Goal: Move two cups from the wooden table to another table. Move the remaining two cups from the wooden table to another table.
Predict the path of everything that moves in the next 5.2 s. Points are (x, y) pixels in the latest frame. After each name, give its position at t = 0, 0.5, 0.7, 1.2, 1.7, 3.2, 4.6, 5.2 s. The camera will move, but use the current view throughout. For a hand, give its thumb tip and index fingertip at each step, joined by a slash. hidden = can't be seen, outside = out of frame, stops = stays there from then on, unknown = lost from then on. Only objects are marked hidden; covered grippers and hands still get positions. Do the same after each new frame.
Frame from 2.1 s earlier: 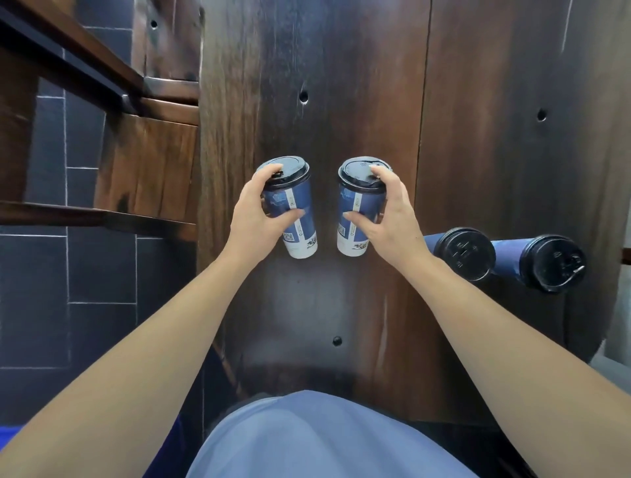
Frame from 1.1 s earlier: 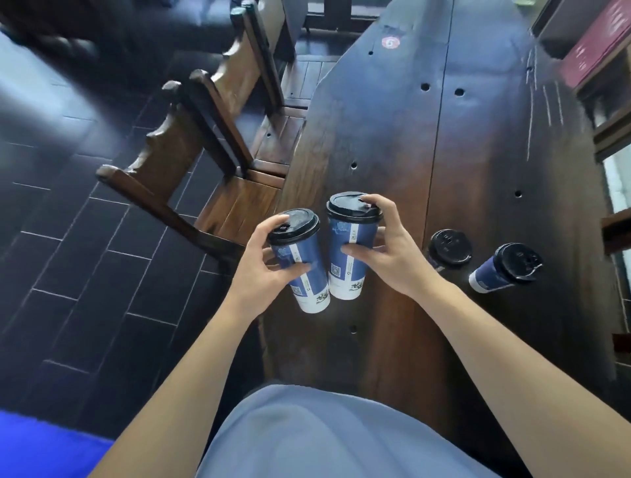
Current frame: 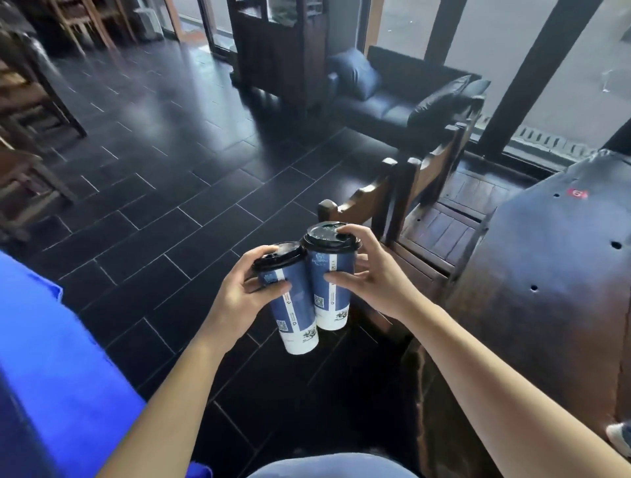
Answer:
blue paper cup with black lid: (289, 299) (157, 270) (88, 246) outside outside outside outside outside
blue paper cup with black lid: (331, 276) (186, 236) (140, 199) (27, 213) outside outside outside outside
left hand: (289, 287)/(281, 251) (150, 262)/(129, 234) (84, 236)/(51, 217) outside outside outside outside outside
right hand: (329, 277)/(337, 233) (181, 237)/(172, 199) (137, 200)/(122, 164) (27, 212)/outside outside outside outside outside

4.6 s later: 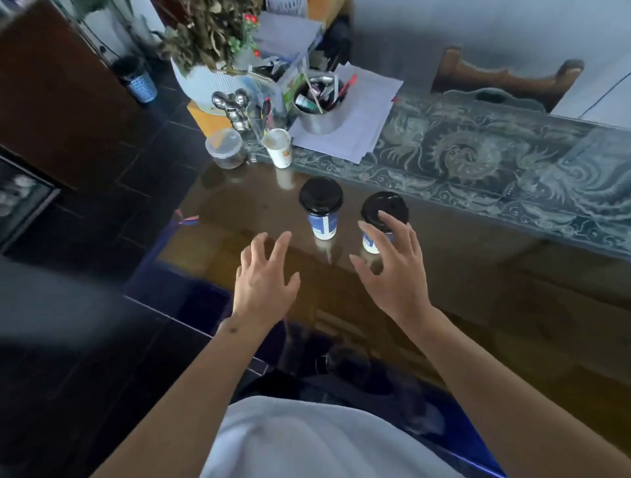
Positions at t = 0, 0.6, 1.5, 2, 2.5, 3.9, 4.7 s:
left hand: (297, 270)/(283, 230) (146, 342)/(123, 305) outside outside outside outside outside
right hand: (355, 253)/(364, 224) (184, 331)/(188, 292) outside outside outside outside outside

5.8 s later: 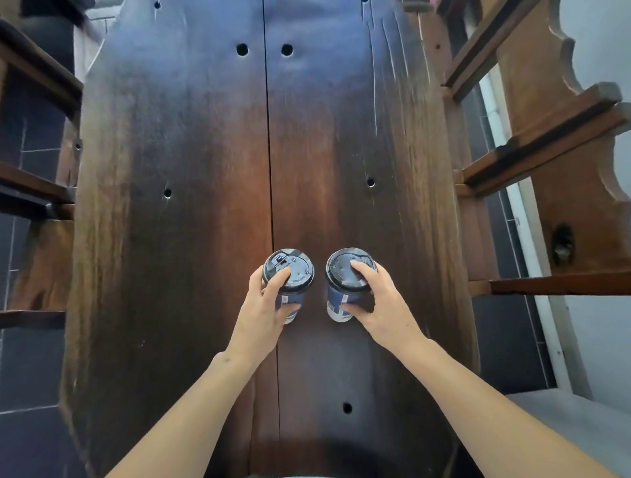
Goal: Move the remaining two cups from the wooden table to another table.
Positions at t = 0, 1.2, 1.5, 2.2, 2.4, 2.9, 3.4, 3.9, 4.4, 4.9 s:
blue paper cup with black lid: (288, 283) (317, 413) outside outside hidden hidden hidden hidden hidden hidden
blue paper cup with black lid: (348, 283) (382, 383) outside outside hidden hidden hidden hidden hidden hidden
left hand: (290, 305)/(288, 269) (309, 414)/(286, 356) outside unknown
right hand: (346, 307)/(351, 264) (383, 386)/(392, 334) outside/(274, 463) unknown

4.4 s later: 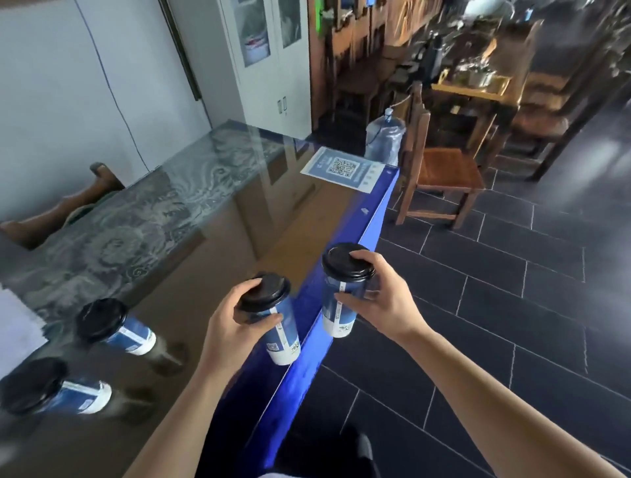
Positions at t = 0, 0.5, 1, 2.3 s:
blue paper cup with black lid: (273, 319) (238, 277) (207, 269) (167, 261)
blue paper cup with black lid: (344, 290) (290, 242) (258, 228) (196, 228)
left hand: (279, 320)/(266, 282) (245, 278)/(225, 251) (216, 271)/(187, 251) (185, 266)/(157, 253)
right hand: (340, 296)/(352, 256) (289, 254)/(288, 212) (257, 237)/(246, 206) (205, 241)/(185, 218)

